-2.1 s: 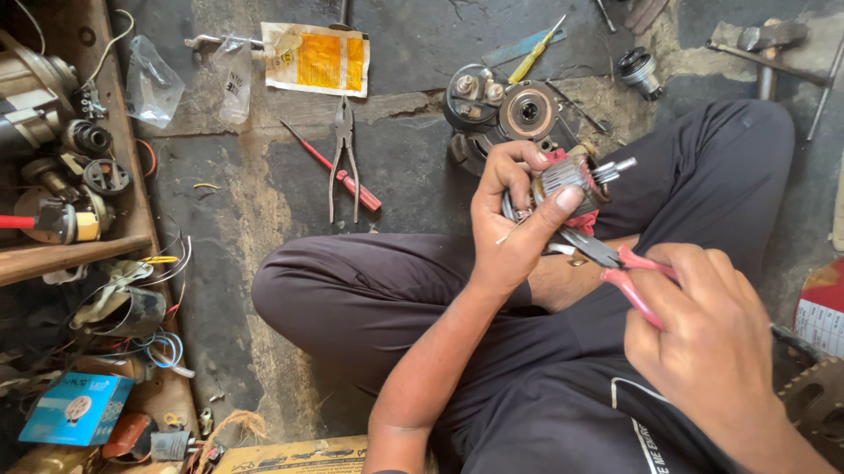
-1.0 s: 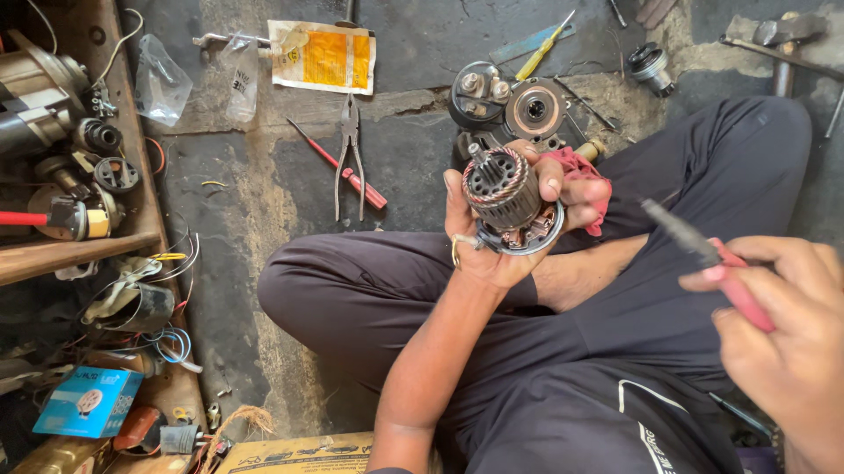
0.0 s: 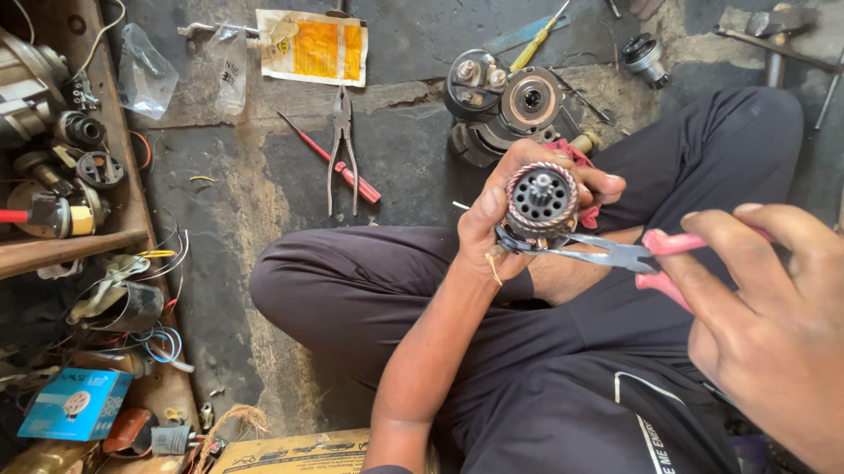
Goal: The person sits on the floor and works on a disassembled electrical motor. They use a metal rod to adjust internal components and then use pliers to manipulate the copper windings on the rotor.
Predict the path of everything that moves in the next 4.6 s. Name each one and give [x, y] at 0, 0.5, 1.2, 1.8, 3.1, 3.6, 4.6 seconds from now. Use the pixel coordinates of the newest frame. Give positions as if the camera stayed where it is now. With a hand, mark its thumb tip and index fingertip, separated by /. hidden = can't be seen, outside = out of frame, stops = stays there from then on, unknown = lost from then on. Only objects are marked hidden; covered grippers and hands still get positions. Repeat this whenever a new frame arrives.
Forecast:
motor armature with brush plate: [541, 204] [551, 212] [568, 224] [546, 210] [590, 250] [615, 279] [530, 115]
pink-handled needle-nose pliers: [640, 258] [646, 253] [633, 253] [637, 246] [788, 274] [792, 259] [669, 194]
white-tipped copper wire: [463, 205] [467, 207] [478, 210] [473, 207] [451, 230] [471, 246] hidden
left hand: [490, 193]/[550, 187] [508, 201]/[565, 186] [535, 215]/[570, 189] [503, 197]/[552, 185] [457, 204]/[607, 224] [501, 229]/[618, 251] [437, 70]/[536, 61]
right hand: [683, 285]/[668, 246] [722, 289]/[671, 224] [677, 269]/[714, 251] [672, 251]/[715, 258] [798, 283]/[820, 233] [803, 287]/[806, 260] [710, 230]/[674, 214]

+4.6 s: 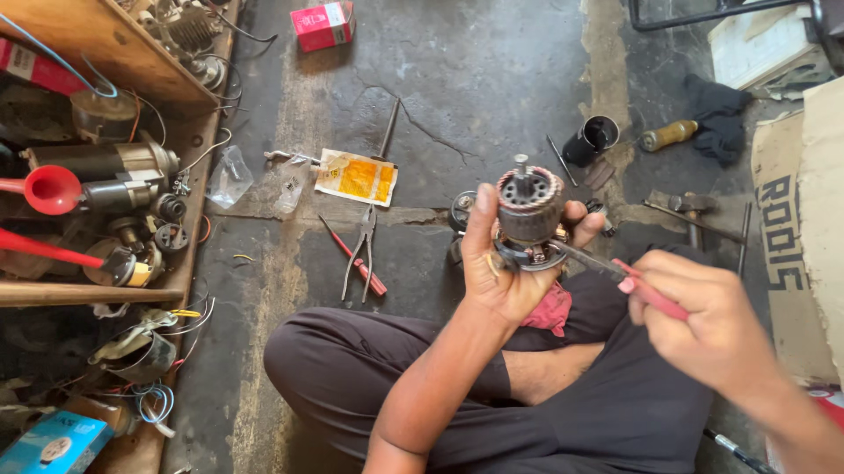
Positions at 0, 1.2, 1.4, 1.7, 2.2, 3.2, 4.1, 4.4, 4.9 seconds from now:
motor armature with brush plate: [530, 213] [539, 224] [540, 229] [544, 230] [563, 241] [556, 237] [596, 252] [577, 240] [576, 240]
pink-handled needle-nose pliers: [622, 275] [718, 288] [717, 266] [777, 249] [682, 303] [673, 305] [671, 294] [669, 290] [701, 292]
left hand: [475, 183]/[534, 184] [479, 198]/[541, 205] [483, 198]/[550, 205] [483, 198]/[572, 218] [510, 220]/[554, 233] [496, 204]/[589, 229] [559, 228]/[582, 239] [537, 213]/[565, 231] [531, 207]/[564, 227]
right hand: [653, 302]/[628, 288] [738, 302]/[726, 288] [735, 303]/[728, 270] [778, 289]/[759, 275] [729, 343]/[703, 282] [690, 320]/[678, 304] [715, 330]/[752, 307] [702, 325]/[754, 310] [732, 307]/[791, 317]

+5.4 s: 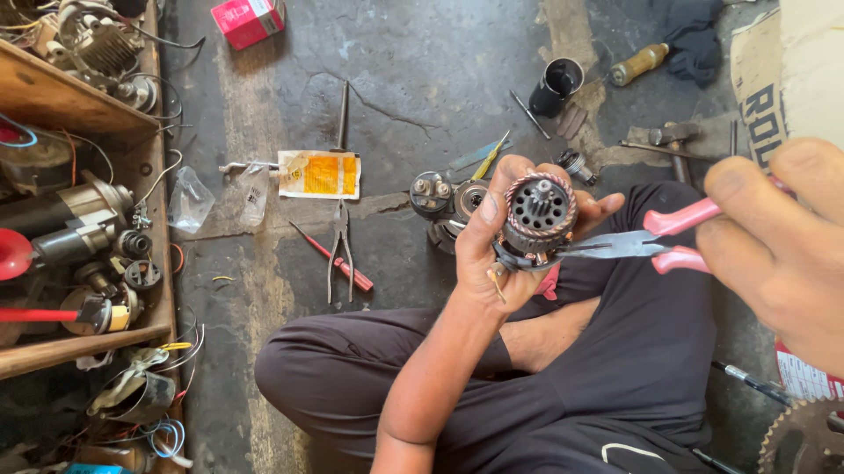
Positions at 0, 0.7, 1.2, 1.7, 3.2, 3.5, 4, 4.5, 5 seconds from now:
motor armature with brush plate: [538, 219] [544, 228] [547, 226] [530, 225] [574, 223] [584, 229] [626, 213] [589, 200] [588, 196]
pink-handled needle-nose pliers: [646, 244] [642, 251] [655, 259] [671, 261] [740, 252] [745, 219] [758, 123] [650, 281] [607, 343]
white-tipped copper wire: hidden hidden hidden hidden [496, 264] [519, 278] [623, 291] [628, 260] [630, 250]
left hand: [489, 198]/[523, 206] [493, 208]/[531, 208] [497, 209]/[537, 211] [469, 212]/[521, 218] [434, 215]/[521, 204] [463, 227]/[541, 215] [578, 240]/[599, 158] [570, 194]/[593, 165] [580, 198]/[588, 166]
right hand: [717, 270]/[717, 202] [706, 281]/[737, 228] [690, 290]/[734, 266] [729, 272]/[761, 275] [743, 304]/[742, 297] [670, 288]/[709, 258] [625, 202]/[705, 186] [723, 266]/[717, 262] [688, 258]/[635, 276]

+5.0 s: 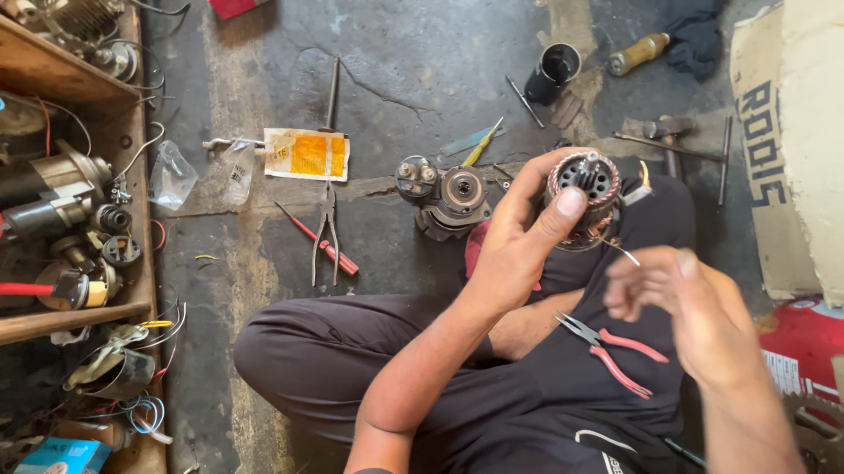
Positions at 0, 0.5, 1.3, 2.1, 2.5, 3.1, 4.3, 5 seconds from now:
motor armature with brush plate: [583, 195] [584, 194] [571, 185] [562, 186] [568, 182] [565, 182] [571, 185] [531, 166]
white-tipped copper wire: [622, 252] hidden hidden hidden [608, 232] [598, 228] [613, 213] hidden
left hand: [575, 197]/[584, 164] [578, 198]/[582, 165] [575, 191]/[571, 153] [579, 197]/[564, 153] [580, 193]/[569, 146] [567, 189]/[570, 152] [570, 180]/[577, 150] [494, 143]/[534, 132]
right hand: [679, 261]/[625, 276] [603, 233]/[599, 247] [597, 224]/[590, 240] [595, 224]/[586, 225] [632, 206]/[604, 218] [642, 229]/[636, 250] [636, 212]/[639, 211] [808, 214]/[790, 214]

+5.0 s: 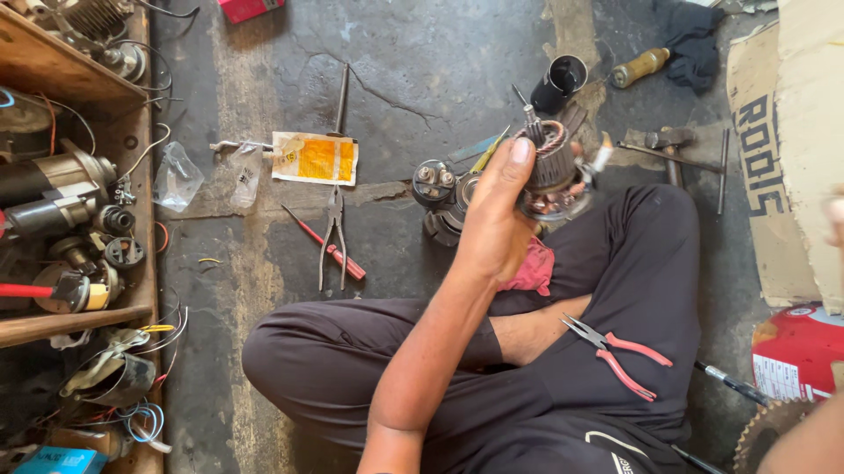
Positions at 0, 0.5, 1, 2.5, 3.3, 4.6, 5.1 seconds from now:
motor armature with brush plate: [553, 169] [571, 183] [604, 198] [563, 197] [563, 199] [548, 193] [564, 200]
thin bent copper wire: hidden hidden [617, 238] hidden hidden [583, 246] hidden
left hand: [518, 145]/[555, 135] [572, 183]/[555, 155] [589, 198]/[579, 167] [606, 201]/[579, 178] [604, 208]/[581, 183] [587, 194]/[566, 176] [606, 207]/[582, 184]
right hand: [812, 221]/[795, 222] [656, 222]/[662, 216] [598, 242]/[634, 208] [590, 240]/[585, 245] [593, 245]/[582, 250] [603, 256]/[640, 244] [592, 245]/[589, 250]

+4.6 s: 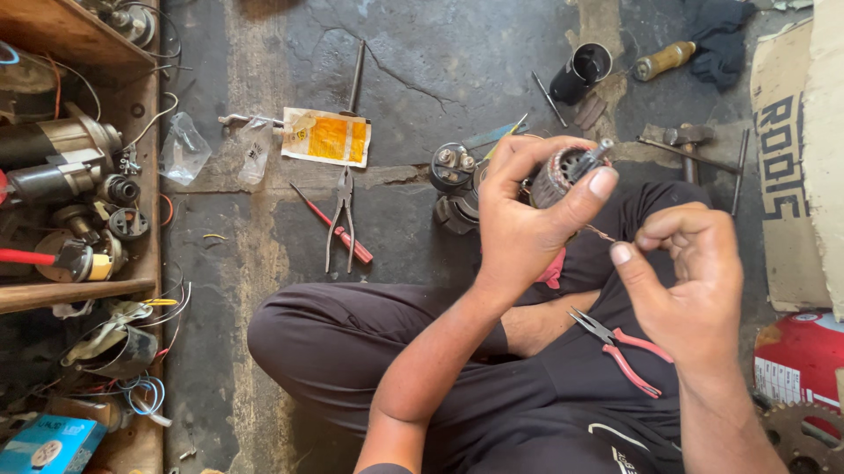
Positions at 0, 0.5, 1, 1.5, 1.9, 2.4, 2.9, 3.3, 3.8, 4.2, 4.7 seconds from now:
motor armature with brush plate: [567, 178] [583, 186] [586, 188] [611, 202] [586, 189] [561, 203] [596, 206] [659, 212] [651, 244] [686, 259] [742, 274]
thin bent copper wire: [601, 233] hidden hidden hidden hidden [679, 220] [547, 116] stops
left hand: [608, 180]/[586, 161] [627, 194]/[603, 170] [634, 195]/[606, 169] [658, 213]/[628, 185] [629, 192]/[607, 171] [527, 150]/[592, 184] [547, 176]/[608, 163] [547, 201]/[601, 177] [548, 193]/[628, 203] [617, 229]/[649, 199] [678, 312]/[689, 214]
right hand: [619, 245]/[659, 234] [607, 234]/[603, 239] [600, 248]/[612, 230] [597, 259]/[620, 246] [603, 333]/[603, 320] [700, 237]/[712, 221] [651, 269]/[682, 209] [704, 214]/[677, 167] [646, 284]/[717, 204] [675, 290]/[748, 218] [747, 299]/[764, 242]

